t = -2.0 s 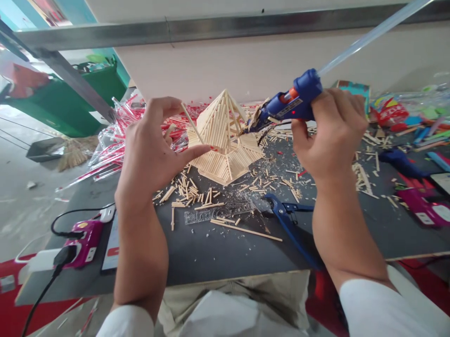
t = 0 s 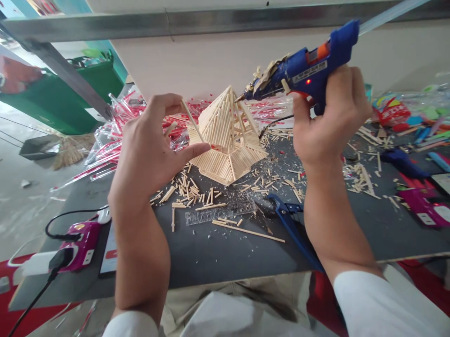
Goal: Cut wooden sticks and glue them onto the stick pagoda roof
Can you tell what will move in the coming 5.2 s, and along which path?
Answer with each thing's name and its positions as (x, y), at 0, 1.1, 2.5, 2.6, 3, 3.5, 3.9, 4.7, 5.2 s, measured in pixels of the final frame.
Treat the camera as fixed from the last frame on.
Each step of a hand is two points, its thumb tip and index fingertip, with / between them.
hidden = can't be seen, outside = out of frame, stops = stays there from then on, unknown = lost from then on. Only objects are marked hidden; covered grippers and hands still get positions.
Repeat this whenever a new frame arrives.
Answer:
blue hot glue gun: (306, 73) (306, 78) (295, 101) (295, 101) (295, 106) (300, 100) (324, 86) (299, 104) (299, 102)
thin wooden stick: (193, 122) (200, 124) (201, 128) (201, 129) (200, 130) (204, 132) stops
left hand: (206, 153)/(185, 104) (215, 152)/(198, 108) (212, 152)/(197, 116) (212, 152)/(197, 115) (212, 152)/(200, 114) (218, 156)/(203, 116) (215, 155)/(203, 113) (217, 156)/(205, 114) (218, 158)/(205, 117)
right hand: (294, 100)/(317, 59) (298, 108)/(311, 72) (306, 122)/(299, 94) (306, 123)/(299, 96) (310, 125)/(300, 96) (300, 124)/(303, 96) (295, 116)/(324, 69) (302, 127)/(301, 96) (301, 128)/(305, 94)

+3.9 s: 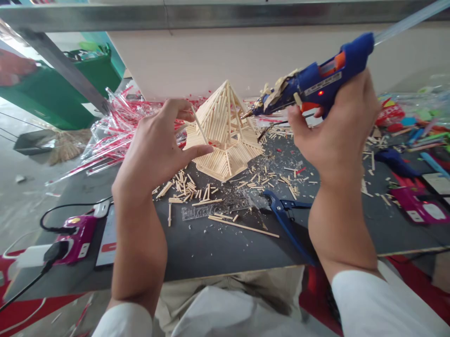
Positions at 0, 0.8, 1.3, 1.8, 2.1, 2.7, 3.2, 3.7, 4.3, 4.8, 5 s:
blue hot glue gun: (318, 82) (294, 100) (294, 98) (298, 93) (300, 91) (326, 83) (308, 161) (314, 160) stops
thin wooden stick: (200, 125) (201, 126) (201, 126) (200, 127) (201, 126) (202, 125) (219, 122) (245, 132) (229, 151) (229, 148) (229, 153)
left hand: (211, 149)/(199, 107) (212, 151)/(201, 108) (213, 152)/(201, 111) (212, 152)/(200, 112) (211, 153)/(198, 114) (215, 152)/(199, 108) (228, 151)/(215, 101) (248, 162)/(245, 112) (234, 141)/(233, 144) (238, 143)/(235, 146) (234, 145)/(235, 148)
right hand: (290, 112)/(318, 65) (297, 123)/(296, 92) (296, 124)/(300, 90) (299, 123)/(309, 80) (297, 121)/(313, 79) (302, 112)/(329, 75) (303, 144)/(314, 139) (237, 155)/(246, 139) (225, 161)/(234, 157) (238, 168)/(225, 129) (239, 169)/(226, 133)

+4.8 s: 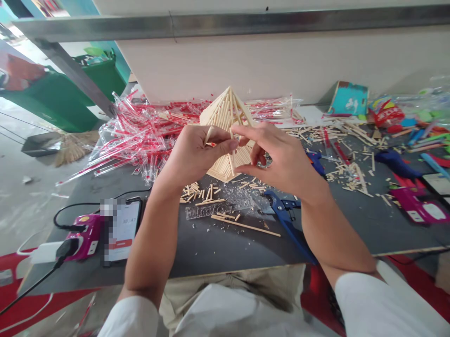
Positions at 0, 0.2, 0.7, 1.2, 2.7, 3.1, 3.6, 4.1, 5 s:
thin wooden stick: (233, 150) (232, 154) (245, 122) (239, 117) (238, 122) (238, 122) (242, 119) (242, 123) (240, 128)
left hand: (241, 144)/(238, 147) (237, 147)/(238, 149) (223, 135)/(224, 135) (218, 133)/(218, 129) (220, 134)/(221, 129) (221, 131)/(223, 122) (218, 116)/(211, 101) (236, 108)/(222, 98) (232, 102)/(224, 96)
right hand: (241, 169)/(229, 132) (241, 170)/(229, 135) (249, 146)/(242, 108) (245, 140)/(235, 102) (240, 142)/(231, 109) (242, 142)/(231, 111) (246, 135)/(243, 110) (245, 125)/(244, 135) (244, 144)/(239, 119)

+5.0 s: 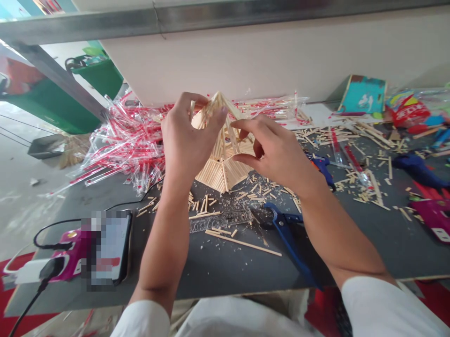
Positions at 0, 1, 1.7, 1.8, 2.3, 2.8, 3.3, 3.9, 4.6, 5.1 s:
left hand: (221, 110)/(212, 103) (224, 112)/(213, 105) (224, 112)/(215, 103) (224, 113)/(215, 103) (232, 131)/(216, 104) (229, 134)/(216, 104) (226, 133)/(215, 104) (225, 133)/(213, 104) (223, 131)/(212, 104) (222, 131)/(212, 104)
right hand: (237, 156)/(230, 129) (243, 153)/(231, 129) (241, 154)/(231, 130) (241, 154)/(232, 130) (241, 154)/(234, 134) (239, 145)/(238, 145) (237, 146)/(234, 148) (236, 153)/(233, 149) (235, 152)/(234, 147) (232, 137)/(234, 142)

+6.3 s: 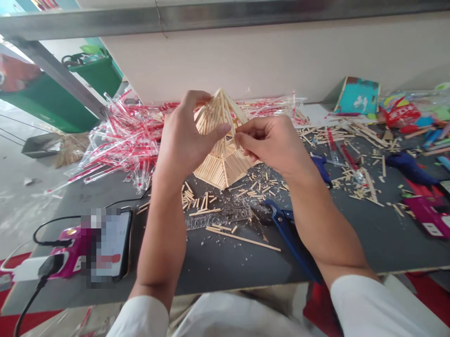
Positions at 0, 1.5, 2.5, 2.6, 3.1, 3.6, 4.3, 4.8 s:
left hand: (232, 127)/(216, 100) (231, 128)/(217, 101) (231, 127)/(218, 99) (230, 128)/(217, 98) (230, 127)/(216, 99) (229, 125)/(217, 97) (223, 126)/(212, 99) (219, 138)/(210, 105)
right hand: (235, 137)/(234, 141) (239, 147)/(235, 137) (241, 151)/(242, 145) (243, 153)/(245, 152) (245, 150)/(241, 156) (247, 150)/(237, 155) (246, 148)/(247, 140) (264, 135)/(262, 128)

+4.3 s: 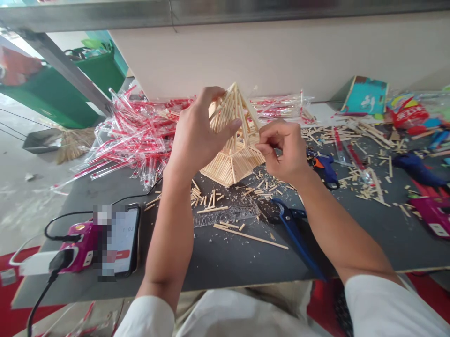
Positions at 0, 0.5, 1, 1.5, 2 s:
wooden stick pagoda: (233, 136) (233, 136) (233, 139) (220, 141) (224, 138)
left hand: (238, 124)/(228, 96) (234, 135)/(226, 101) (227, 155)/(217, 114) (210, 148)/(199, 115) (226, 155)/(230, 171)
right hand: (260, 146)/(260, 138) (277, 133)/(275, 127) (260, 147)/(257, 122) (249, 153)/(248, 136) (261, 138)/(259, 130)

